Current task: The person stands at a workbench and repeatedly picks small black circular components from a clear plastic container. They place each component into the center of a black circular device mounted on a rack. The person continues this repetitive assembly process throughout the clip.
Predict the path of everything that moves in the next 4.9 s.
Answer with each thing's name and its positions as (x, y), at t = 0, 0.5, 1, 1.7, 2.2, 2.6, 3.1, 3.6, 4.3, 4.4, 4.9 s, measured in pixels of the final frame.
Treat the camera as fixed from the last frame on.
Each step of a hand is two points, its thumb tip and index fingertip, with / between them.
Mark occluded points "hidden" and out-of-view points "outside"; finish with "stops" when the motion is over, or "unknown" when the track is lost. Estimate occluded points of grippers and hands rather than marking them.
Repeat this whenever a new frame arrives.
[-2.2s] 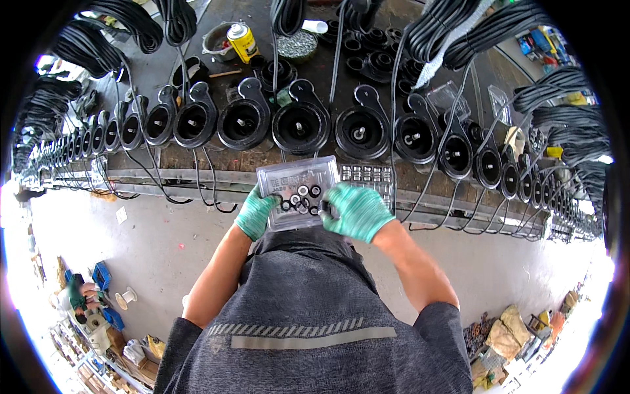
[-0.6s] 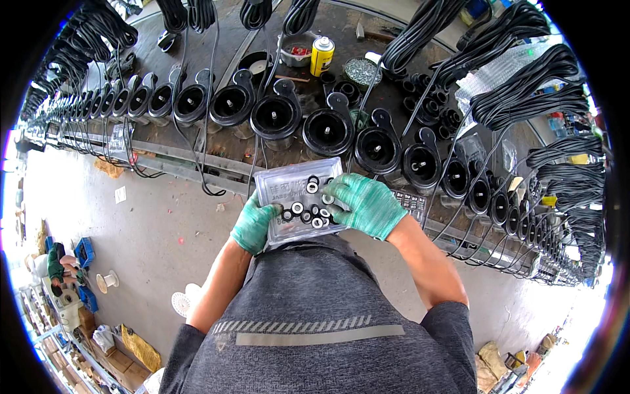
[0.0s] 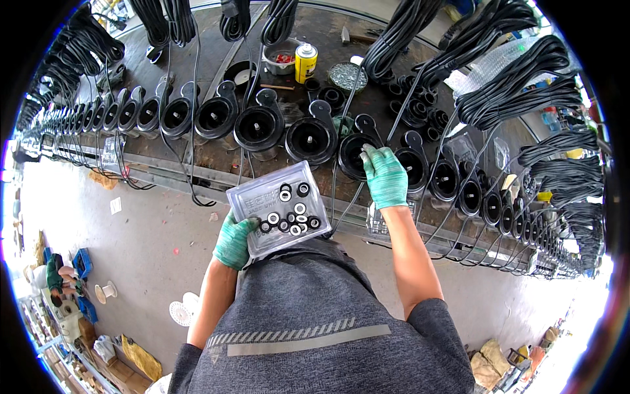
clear plastic container: (279, 209) (274, 208) (261, 208) (235, 204) (216, 205) (204, 198) (195, 177) (190, 179) (165, 181) stops
small black seal ring: hidden hidden (320, 135) (304, 141) (293, 145) hidden hidden hidden hidden hidden hidden
small black seal ring: hidden hidden hidden hidden hidden (269, 122) (252, 130) (252, 130) hidden hidden hidden
small black seal ring: hidden hidden hidden hidden hidden hidden hidden (189, 173) (194, 123) stops
left hand: (258, 223)/(258, 199) (258, 222)/(256, 198) (242, 225)/(242, 203) (217, 217)/(217, 197) (202, 222)/(202, 198) (187, 214)/(190, 194) (179, 193)/(182, 176) (176, 193)/(178, 172) (152, 196)/(155, 179) stops
right hand: (364, 157)/(365, 148) (308, 208)/(297, 201) (322, 139)/(322, 131) (295, 147)/(291, 137) (238, 216)/(242, 211) (268, 130)/(269, 124) (261, 139)/(254, 126) (200, 173)/(197, 168) (190, 149)/(184, 144) (178, 162)/(174, 158) (172, 194)/(174, 186)

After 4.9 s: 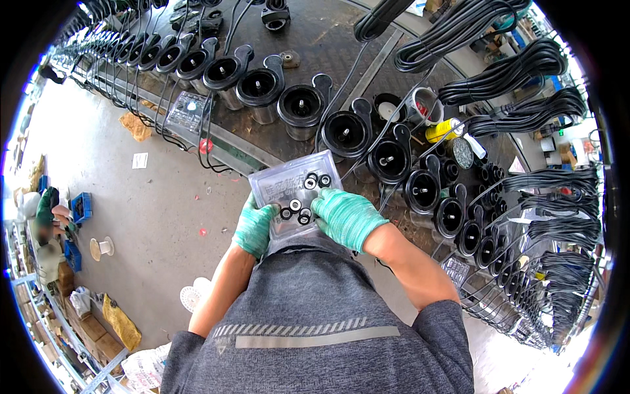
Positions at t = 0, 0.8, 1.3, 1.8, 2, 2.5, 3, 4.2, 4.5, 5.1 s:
clear plastic container: (295, 194) (260, 190) (238, 182) (225, 180) (217, 175) (216, 155) (212, 139) (199, 142) (197, 143) (194, 136)
small black seal ring: hidden (348, 134) (327, 133) (327, 133) hidden hidden hidden hidden hidden hidden
small black seal ring: hidden hidden hidden hidden hidden hidden hidden (263, 85) (276, 90) (246, 87)
left hand: (279, 206)/(276, 184) (241, 207)/(241, 186) (222, 196)/(223, 175) (212, 195)/(211, 175) (199, 193)/(201, 173) (197, 171)/(199, 153) (197, 152)/(200, 132) (182, 156)/(184, 139) (179, 157)/(182, 141) (179, 153)/(181, 136)
right hand: (319, 220)/(320, 210) (355, 129)/(353, 122) (246, 204)/(249, 193) (227, 190)/(230, 182) (295, 106)/(300, 101) (306, 116)/(304, 105) (216, 153)/(221, 147) (264, 88)/(266, 81) (277, 90)/(278, 85) (187, 156)/(187, 143)

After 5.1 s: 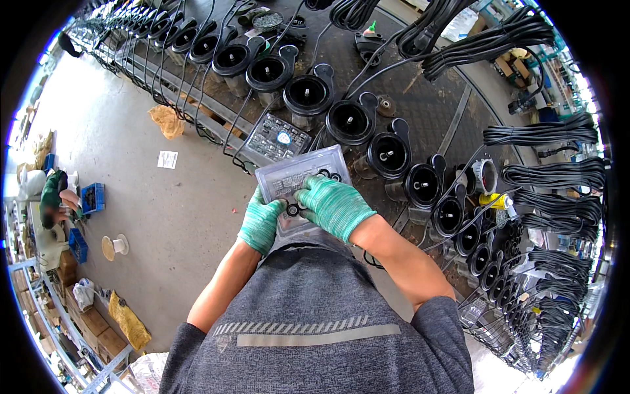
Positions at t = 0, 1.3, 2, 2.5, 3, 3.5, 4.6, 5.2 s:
clear plastic container: (302, 185) (260, 180) (250, 175) (221, 158) (217, 138) (197, 128) (189, 88) (184, 86)
left hand: (284, 202)/(280, 178) (241, 196)/(237, 173) (229, 188)/(231, 167) (203, 174)/(204, 156) (202, 148)/(207, 133) (181, 138)/(190, 122) (172, 96)/(183, 84) (168, 91)/(178, 79)
right hand: (305, 214)/(302, 196) (320, 146)/(314, 135) (269, 174)/(266, 163) (314, 96)/(313, 91) (247, 142)/(242, 134) (210, 141)/(204, 132) (205, 95)/(205, 89) (196, 88)/(198, 85)

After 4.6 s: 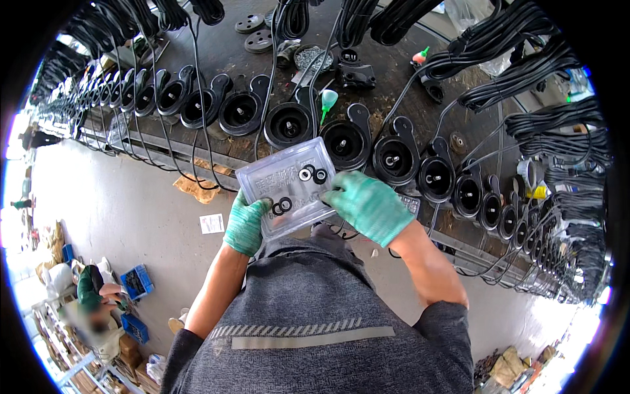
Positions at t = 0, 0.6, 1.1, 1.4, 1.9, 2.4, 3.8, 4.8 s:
clear plastic container: (288, 187) (272, 181) (263, 181) (259, 180) (256, 184) (249, 187) (211, 188) (189, 166)
small black seal ring: hidden hidden (353, 134) (344, 144) (338, 146) (338, 146) hidden hidden
left hand: (271, 204)/(271, 180) (251, 194)/(253, 171) (242, 195)/(243, 173) (238, 196)/(238, 175) (239, 197)/(240, 175) (232, 200)/(233, 178) (196, 200)/(199, 182) (173, 181)/(174, 163)
right hand: (341, 206)/(335, 198) (315, 195)/(314, 189) (358, 142)/(359, 133) (350, 154)/(347, 146) (299, 192)/(292, 190) (294, 200)/(287, 195) (236, 199)/(233, 196) (212, 139)/(206, 129)

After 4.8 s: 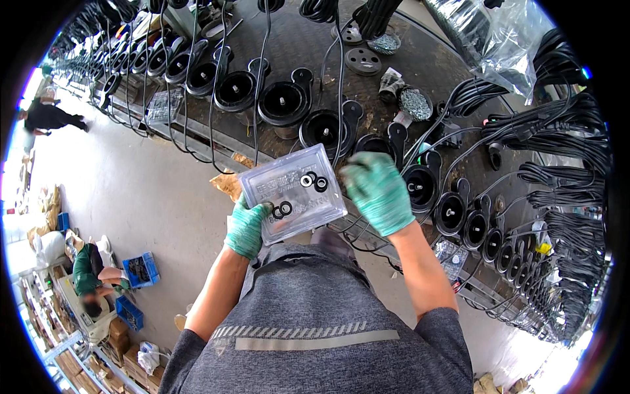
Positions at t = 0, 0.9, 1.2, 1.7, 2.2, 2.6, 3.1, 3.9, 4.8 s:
clear plastic container: (292, 193) (250, 178) (246, 174) (229, 176) (211, 169) (204, 157) (204, 156) (173, 148) (135, 146)
small black seal ring: hidden (335, 133) (331, 133) (303, 131) hidden hidden hidden hidden hidden
small black seal ring: hidden hidden hidden hidden (300, 101) (287, 101) (270, 103) hidden hidden
left hand: (271, 207)/(269, 183) (228, 190)/(231, 168) (224, 184)/(228, 164) (212, 185)/(216, 162) (193, 180)/(196, 160) (185, 170)/(187, 150) (190, 171)/(193, 151) (157, 162)/(162, 149) (124, 154)/(130, 139)
right hand: (350, 182)/(349, 170) (340, 133)/(346, 128) (340, 143)/(341, 133) (240, 174)/(239, 164) (303, 102)/(308, 98) (243, 120)/(243, 108) (228, 147)/(229, 139) (252, 93)/(249, 87) (161, 88)/(161, 82)

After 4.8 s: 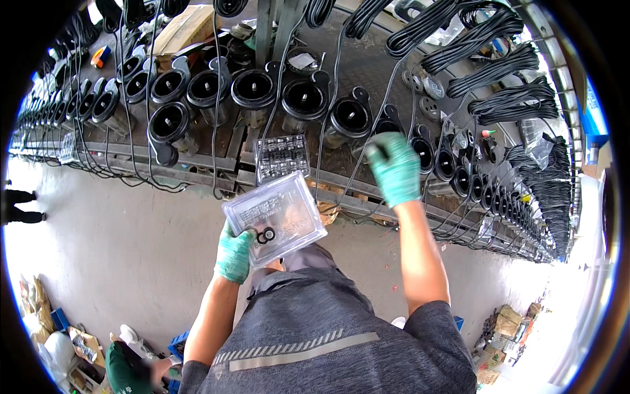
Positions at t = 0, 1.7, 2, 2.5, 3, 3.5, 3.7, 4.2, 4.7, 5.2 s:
clear plastic container: (275, 219) (263, 154) (256, 161) (258, 161) (260, 152) (242, 161) (240, 159) (241, 156) (219, 189) (227, 196)
small black seal ring: hidden hidden (330, 121) (354, 120) (346, 112) hidden hidden hidden hidden hidden
small black seal ring: hidden hidden hidden hidden (245, 169) (313, 89) (312, 106) (302, 100) hidden hidden
small black seal ring: hidden hidden hidden hidden hidden (232, 182) (231, 180) (231, 175) (264, 86) (259, 97)
left hand: (254, 234)/(251, 210) (241, 168)/(246, 144) (232, 172)/(235, 149) (234, 174)/(237, 151) (239, 166)/(241, 145) (222, 173)/(222, 151) (219, 172)/(221, 152) (221, 170)/(223, 152) (201, 201)/(199, 184) (208, 204)/(209, 188)
right hand: (372, 150)/(373, 143) (263, 175)/(258, 162) (335, 128)/(331, 122) (362, 118)/(362, 117) (254, 177)/(249, 158) (314, 97)/(316, 91) (314, 107)/(312, 100) (235, 180)/(231, 166) (264, 85)/(264, 79) (293, 127)/(286, 121)

